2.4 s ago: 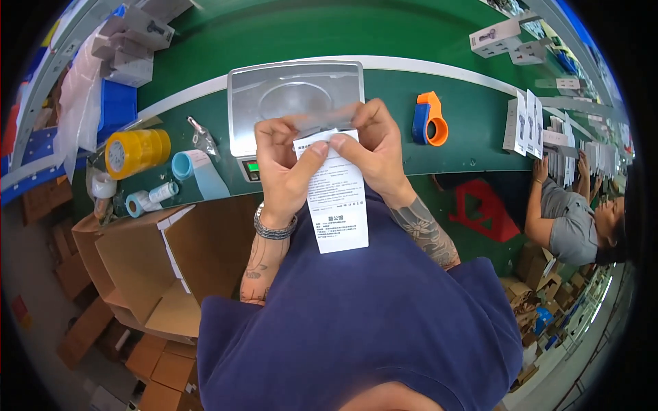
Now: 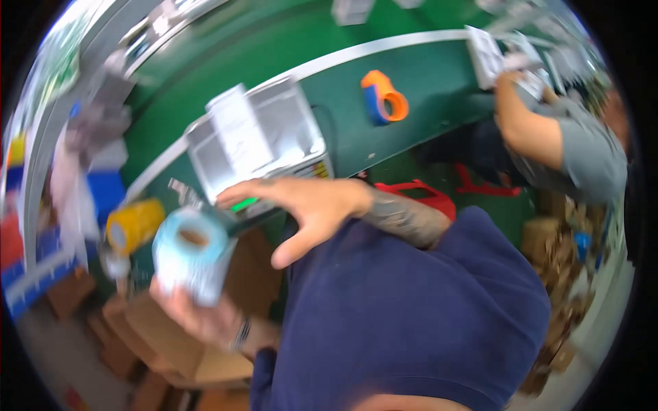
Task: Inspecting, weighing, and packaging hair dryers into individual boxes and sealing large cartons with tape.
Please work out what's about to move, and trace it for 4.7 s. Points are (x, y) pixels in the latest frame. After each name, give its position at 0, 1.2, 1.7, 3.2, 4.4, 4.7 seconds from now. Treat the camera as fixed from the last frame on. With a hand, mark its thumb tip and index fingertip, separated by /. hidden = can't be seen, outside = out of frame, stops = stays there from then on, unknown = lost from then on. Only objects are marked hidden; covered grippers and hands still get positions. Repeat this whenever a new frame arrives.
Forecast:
light blue label roll: (191, 254) (423, 35) (393, 54) (411, 62) (402, 72) (429, 71)
long light blue label strip: hidden (425, 151) (441, 145) (438, 142) (473, 94) (473, 104)
left hand: (189, 287)/(164, 270) (413, 26)/(415, 29) (394, 47)/(386, 53) (440, 79)/(438, 78) (411, 79)/(412, 54) (431, 82)/(435, 61)
right hand: (283, 260)/(227, 199) (449, 100)/(443, 103) (458, 102)/(455, 113) (441, 83)/(439, 82) (500, 61)/(493, 62) (483, 92)/(469, 93)

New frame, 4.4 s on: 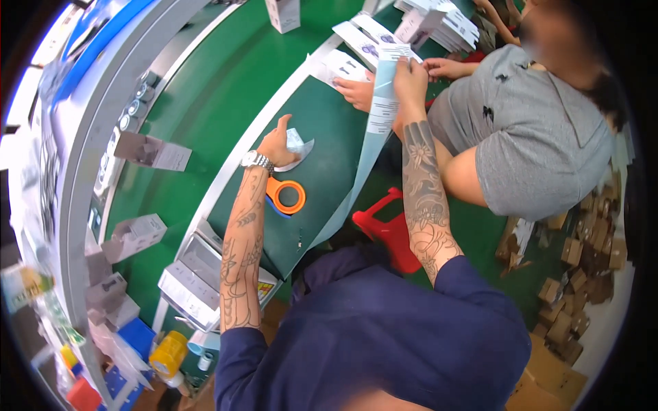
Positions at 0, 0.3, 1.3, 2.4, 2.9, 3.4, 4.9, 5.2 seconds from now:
white hair dryer box: (136, 236) (136, 236) (136, 236) (116, 337) (186, 394) (186, 391) (156, 337) (156, 337)
white hair dryer box: (157, 153) (157, 153) (157, 153) (157, 153) (157, 153) (157, 153) (129, 259) (129, 290)
light blue label roll: (292, 146) (302, 154) (188, 360) (182, 361) stops
long light blue label strip: (372, 144) (402, 122) (389, 148) hidden hidden hidden hidden hidden
left hand: (298, 158)/(290, 122) (301, 179)/(292, 152) (185, 358)/(175, 362) (128, 315)/(121, 326) (173, 367)/(168, 351) (174, 363)/(169, 359) (132, 281)/(125, 281) (133, 306)/(123, 308)
right hand: (397, 67)/(391, 70) (407, 101)/(392, 107) (370, 106)/(360, 95) (199, 321)/(182, 303) (180, 373)/(172, 359) (176, 370)/(172, 364) (165, 312)/(150, 302) (169, 332)/(154, 327)

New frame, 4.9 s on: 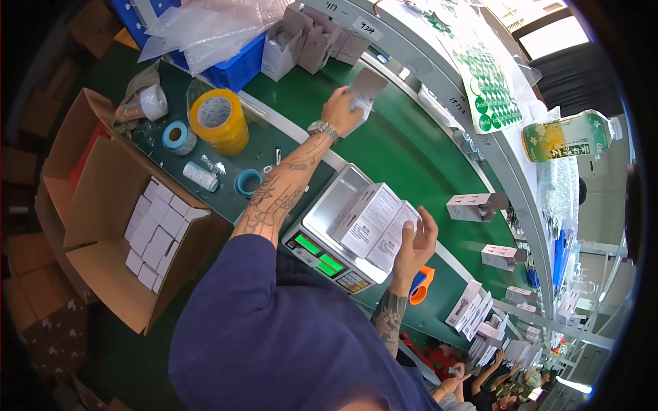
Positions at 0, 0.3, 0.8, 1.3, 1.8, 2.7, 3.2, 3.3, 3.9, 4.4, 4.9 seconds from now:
white hair dryer box: (360, 103) (347, 103) (335, 260) (333, 280) (348, 281) (415, 241) stops
white hair dryer box: (474, 208) (474, 208) (474, 208) (474, 208) (474, 208) (443, 164) (366, 294) (346, 295) (343, 305) (351, 304) (360, 212)
left hand: (354, 110)/(356, 100) (334, 107)/(336, 87) (328, 248)/(326, 214) (335, 240)/(329, 205) (341, 245)/(354, 227) (309, 211)/(312, 185) (372, 257)/(382, 226) (354, 261)/(364, 230) (359, 252)/(365, 237) (364, 258)/(374, 248) (362, 213)/(369, 182)
right hand: (405, 224)/(421, 208) (387, 228)/(404, 211) (348, 260)/(378, 210) (342, 243)/(349, 229) (364, 263)/(384, 245) (434, 182)/(454, 162) (388, 274)/(412, 256) (375, 270)/(392, 256) (374, 268)/(381, 266) (381, 274)/(383, 272) (445, 242)/(459, 240)

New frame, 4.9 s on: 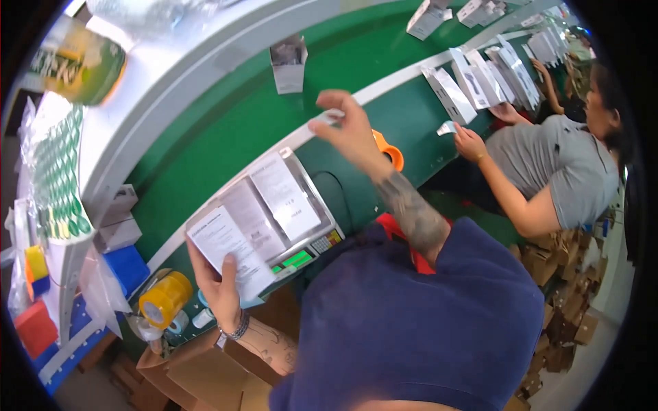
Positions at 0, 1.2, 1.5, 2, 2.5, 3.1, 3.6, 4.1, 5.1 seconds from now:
white hair dryer box: (289, 66) (346, 276) (337, 273) (324, 231) (219, 245) stops
left hand: (225, 260)/(200, 239) (301, 248)/(281, 231) (296, 242)/(289, 239) (285, 274)/(271, 271) (228, 366)/(222, 365) (207, 335)/(207, 331) (212, 334)/(209, 331) (238, 349)/(237, 349) (251, 358)/(251, 361)
right hand: (309, 131)/(321, 100) (321, 238)/(322, 231) (309, 242)/(301, 236) (299, 205)/(287, 193) (292, 128)/(296, 106) (272, 302)/(260, 283) (246, 312)/(235, 296) (238, 317)/(226, 303) (219, 322)/(209, 310)

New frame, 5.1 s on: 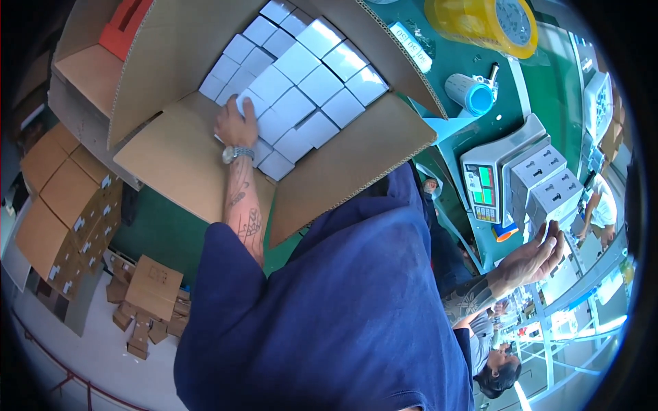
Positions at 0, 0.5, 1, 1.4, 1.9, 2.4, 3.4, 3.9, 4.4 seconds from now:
left hand: (252, 94)/(237, 91) (223, 76)/(220, 81) (230, 81)/(224, 84) (232, 86)/(225, 82) (241, 93)/(217, 84) (247, 101)/(223, 93) (295, 50)/(273, 29) (336, 52)/(310, 29) (316, 23)/(292, 8)
right hand: (555, 243)/(561, 231) (557, 230)/(560, 215) (552, 228)/(556, 213) (551, 228)/(554, 213) (549, 219)/(552, 204) (547, 217)/(550, 202) (533, 239)/(538, 227) (531, 240)/(537, 229) (523, 244)/(529, 234)

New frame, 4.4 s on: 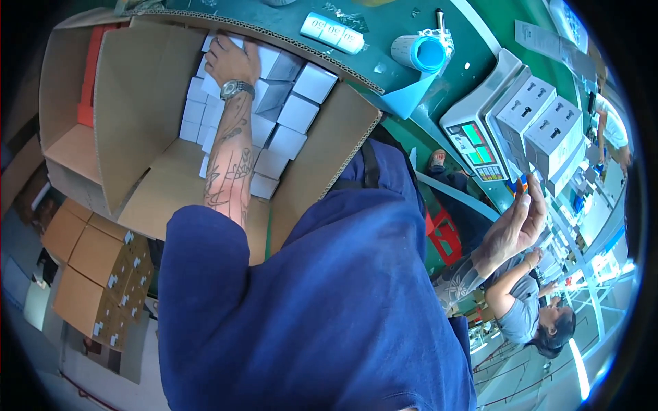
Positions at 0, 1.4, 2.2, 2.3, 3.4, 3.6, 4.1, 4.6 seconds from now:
white hair dryer box: hidden (537, 131) (537, 131) (537, 131) (127, 252) (139, 169) hidden hidden
white hair dryer box: hidden (540, 118) (540, 118) (540, 118) (92, 271) (127, 203) hidden hidden
white hair dryer box: hidden (548, 156) (548, 156) (548, 156) (164, 346) (140, 152) hidden hidden
white hair dryer box: (524, 109) (531, 198) hidden hidden hidden hidden hidden hidden
white hair dryer box: (553, 134) (609, 217) hidden hidden hidden hidden hidden hidden
white hair dryer box: hidden (592, 125) (592, 125) (592, 125) (592, 125) (592, 125) (592, 125) (552, 47)
left hand: (251, 42)/(224, 38) outside/(328, 379) (177, 95)/(167, 89) (178, 90)/(167, 85) (166, 382)/(97, 354) (147, 245)/(130, 237) (196, 145)/(196, 154) (429, 107)/(414, 56)

